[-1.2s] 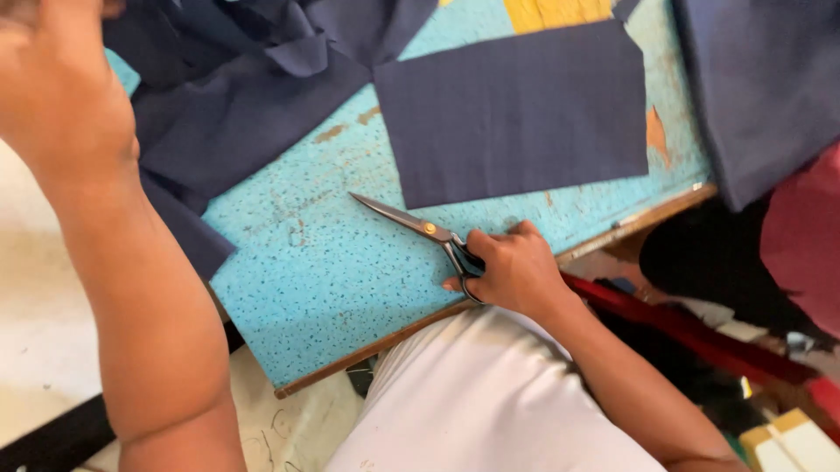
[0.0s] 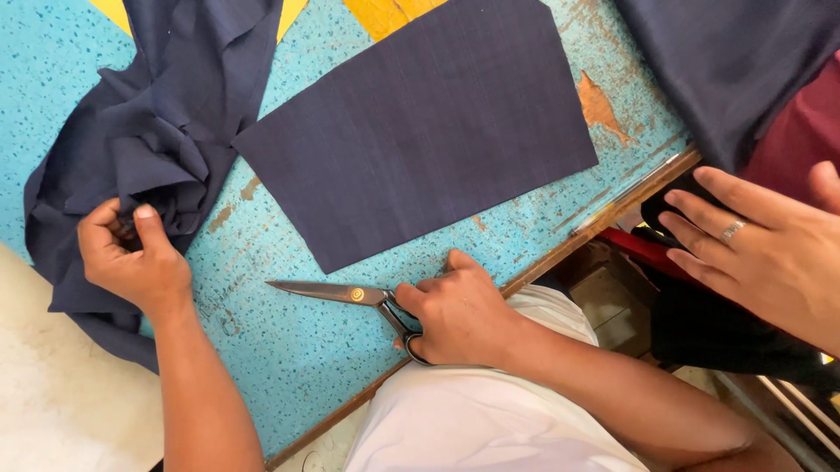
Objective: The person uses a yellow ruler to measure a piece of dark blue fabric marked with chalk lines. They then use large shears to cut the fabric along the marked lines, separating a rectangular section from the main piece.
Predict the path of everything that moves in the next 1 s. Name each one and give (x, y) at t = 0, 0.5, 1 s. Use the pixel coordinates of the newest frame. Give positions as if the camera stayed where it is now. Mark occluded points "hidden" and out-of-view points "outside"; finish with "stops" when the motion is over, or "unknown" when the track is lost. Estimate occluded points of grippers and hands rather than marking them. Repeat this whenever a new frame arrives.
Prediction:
crumpled dark blue fabric: (151, 157) (155, 156) (160, 142)

